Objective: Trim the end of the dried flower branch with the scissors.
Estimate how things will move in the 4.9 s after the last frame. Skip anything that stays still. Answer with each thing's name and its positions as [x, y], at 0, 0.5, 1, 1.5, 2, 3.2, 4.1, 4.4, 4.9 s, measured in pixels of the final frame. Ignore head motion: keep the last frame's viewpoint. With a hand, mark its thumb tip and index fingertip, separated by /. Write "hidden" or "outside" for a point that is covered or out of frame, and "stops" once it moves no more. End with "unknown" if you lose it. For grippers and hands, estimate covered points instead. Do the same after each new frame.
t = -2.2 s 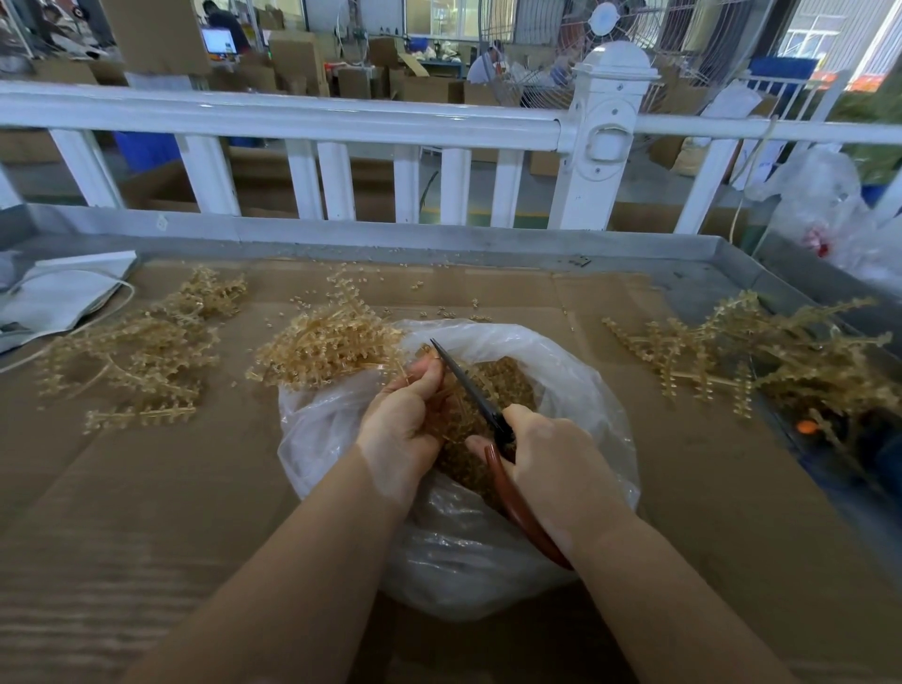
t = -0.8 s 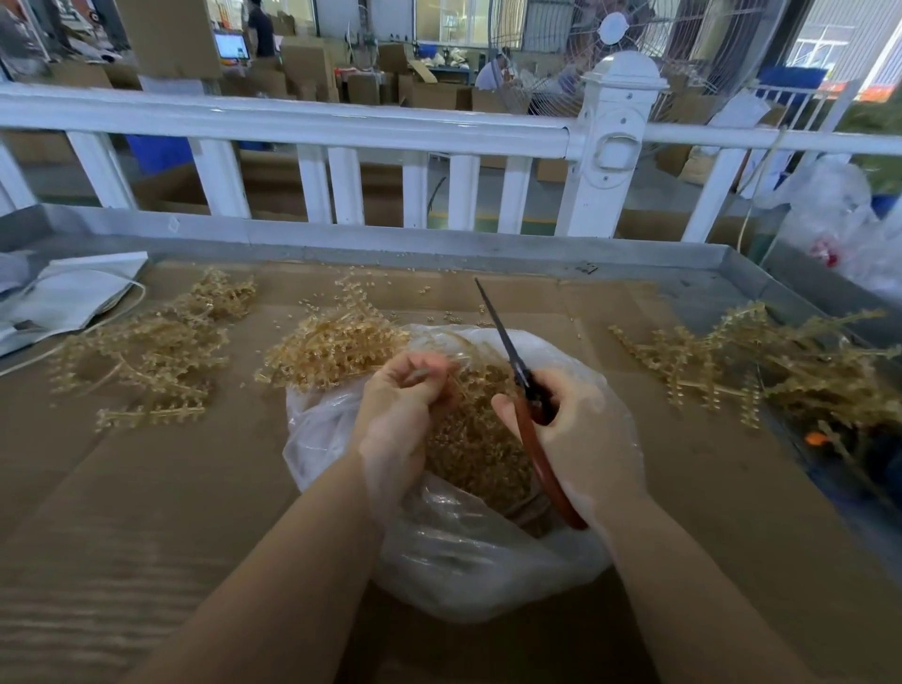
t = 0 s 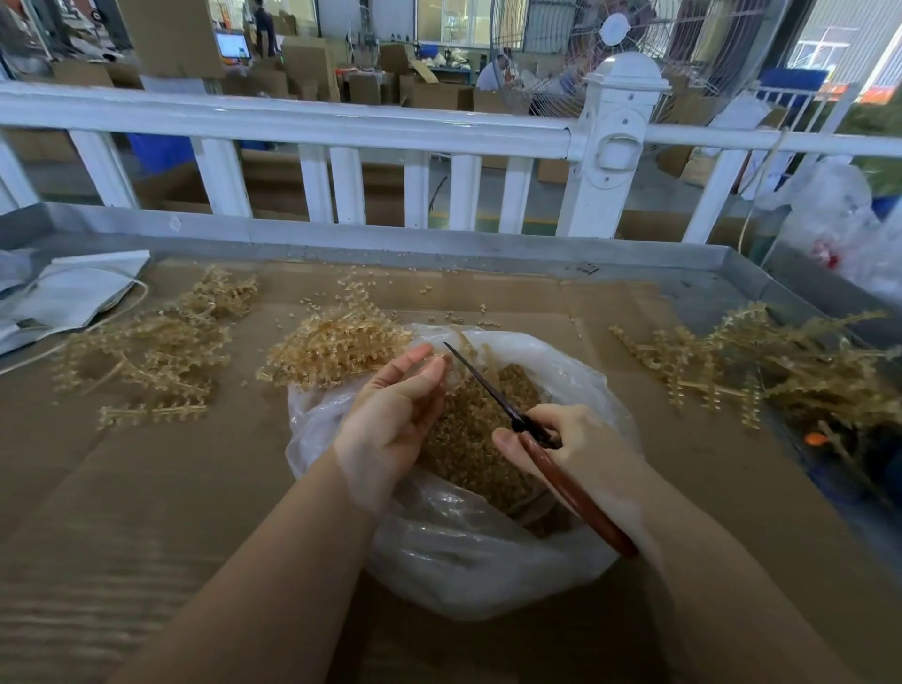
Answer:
red-handled scissors: [533, 440] [526, 445] [518, 452] [516, 448] [517, 452] stops
left hand: [444, 367]/[434, 345] [451, 382]/[441, 354] [450, 386]/[440, 359] [455, 394]/[443, 368] [460, 395]/[447, 371] [458, 392]/[455, 378] [458, 396]/[458, 389] stops
right hand: [488, 425]/[508, 446] [483, 429]/[508, 445] [482, 439]/[501, 426] [476, 435]/[500, 442] [474, 439]/[502, 443] [478, 452]/[506, 444] [471, 454]/[507, 448] [472, 454]/[505, 452] [473, 448]/[509, 455]

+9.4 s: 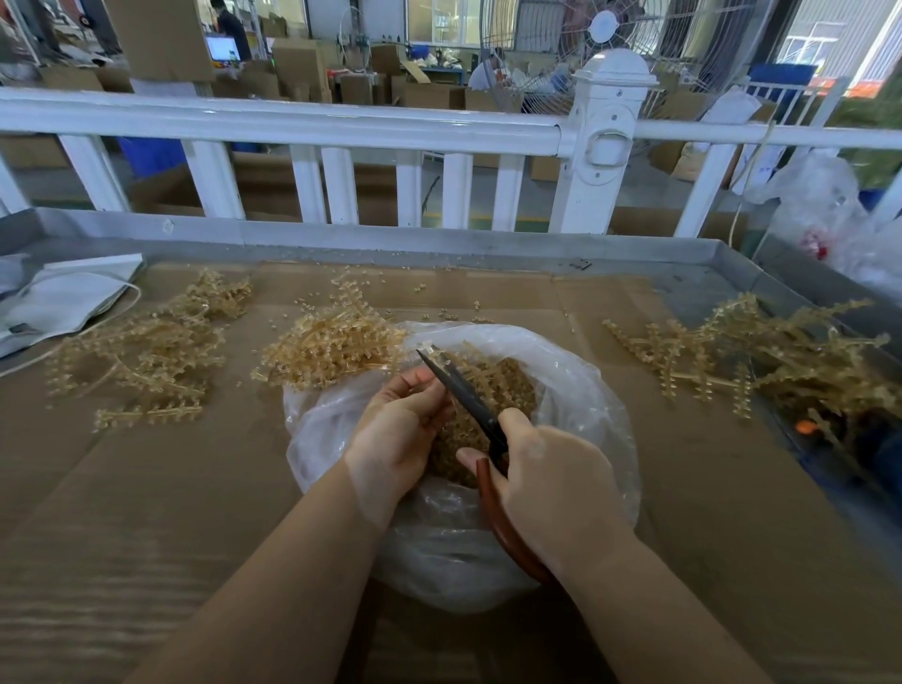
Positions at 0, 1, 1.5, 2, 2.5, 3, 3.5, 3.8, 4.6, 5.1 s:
left hand: [445, 388]/[446, 373] [443, 382]/[435, 373] [448, 384]/[454, 371] [441, 367]/[445, 368] [448, 383]/[444, 378] [457, 391]/[455, 385] [463, 394]/[461, 388] stops
right hand: [453, 441]/[490, 437] [462, 440]/[495, 421] [452, 438]/[491, 442] [456, 442]/[491, 443] [457, 441]/[496, 449] [459, 436]/[497, 444] [460, 431]/[498, 443] [458, 426]/[501, 435] stops

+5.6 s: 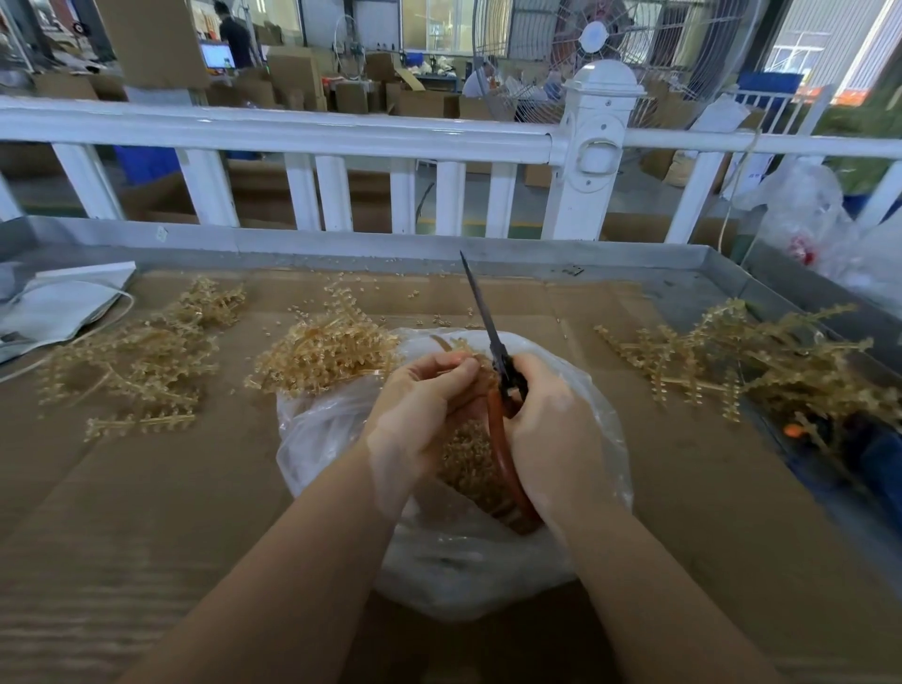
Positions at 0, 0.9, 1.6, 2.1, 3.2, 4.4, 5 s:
red-handled scissors: [505, 386] [541, 358] [523, 384] [512, 428] [507, 451] stops
small dried flower branch: [468, 364] [472, 348] [447, 356] [420, 366] [396, 370] stops
left hand: [477, 368]/[473, 364] [479, 384]/[486, 375] [479, 395]/[471, 378] [457, 390]/[440, 376] [444, 387]/[420, 360] stops
right hand: [481, 380]/[486, 370] [501, 382]/[503, 350] [487, 389]/[493, 372] [475, 420]/[493, 418] [468, 449]/[493, 437] [468, 450]/[497, 444] [466, 447]/[496, 444]

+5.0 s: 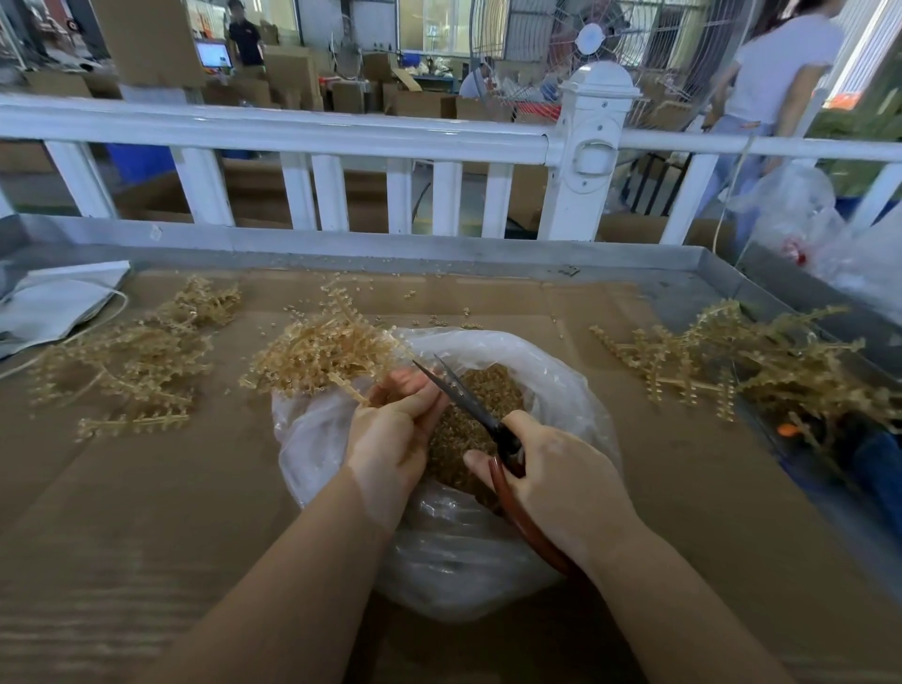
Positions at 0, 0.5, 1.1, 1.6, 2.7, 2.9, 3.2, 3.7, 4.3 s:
left hand: [438, 388]/[412, 360] [444, 390]/[421, 375] [445, 390]/[424, 373] [443, 394]/[427, 370] [444, 388]/[431, 378] [442, 391]/[432, 380] [444, 392]/[433, 383] [456, 392]/[440, 387] [451, 389]/[437, 387]

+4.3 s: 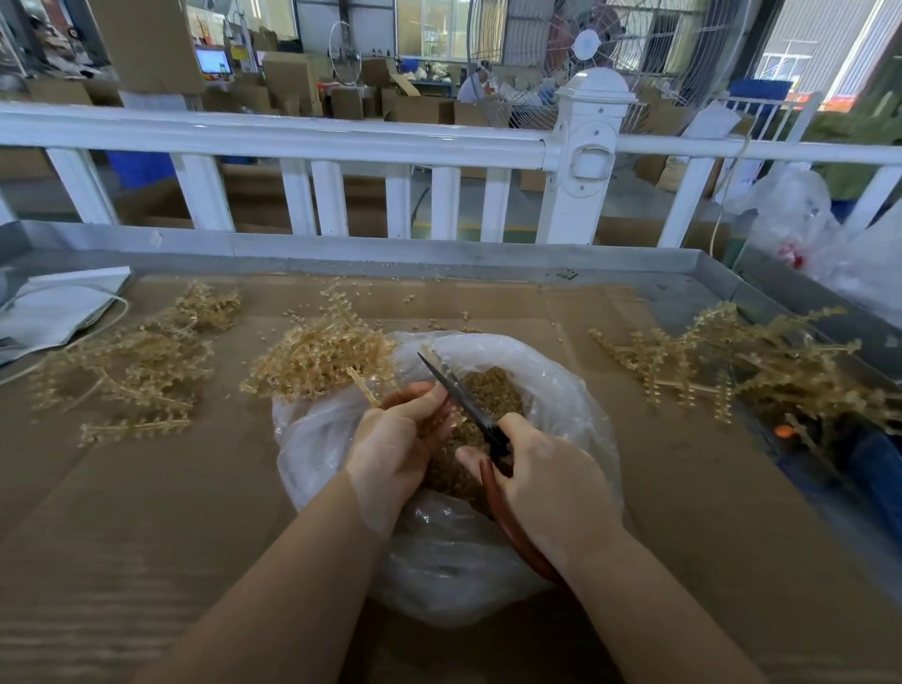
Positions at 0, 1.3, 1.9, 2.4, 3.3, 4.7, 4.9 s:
red-handled scissors: [496, 451] [490, 444] [489, 436] [487, 432] [506, 396] [497, 444] [491, 450]
small dried flower branch: [406, 377] [400, 373] [410, 374] [412, 374] [434, 364] [406, 347] [406, 347]
left hand: [451, 393]/[436, 391] [459, 402]/[448, 390] [466, 408]/[457, 392] [464, 407]/[458, 394] [458, 391]/[466, 388] [409, 369]/[389, 358] [409, 370]/[390, 357]
right hand: [454, 443]/[492, 449] [451, 434]/[485, 439] [451, 421]/[484, 437] [450, 413]/[484, 430] [488, 402]/[488, 384] [452, 442]/[480, 442] [449, 445]/[489, 458]

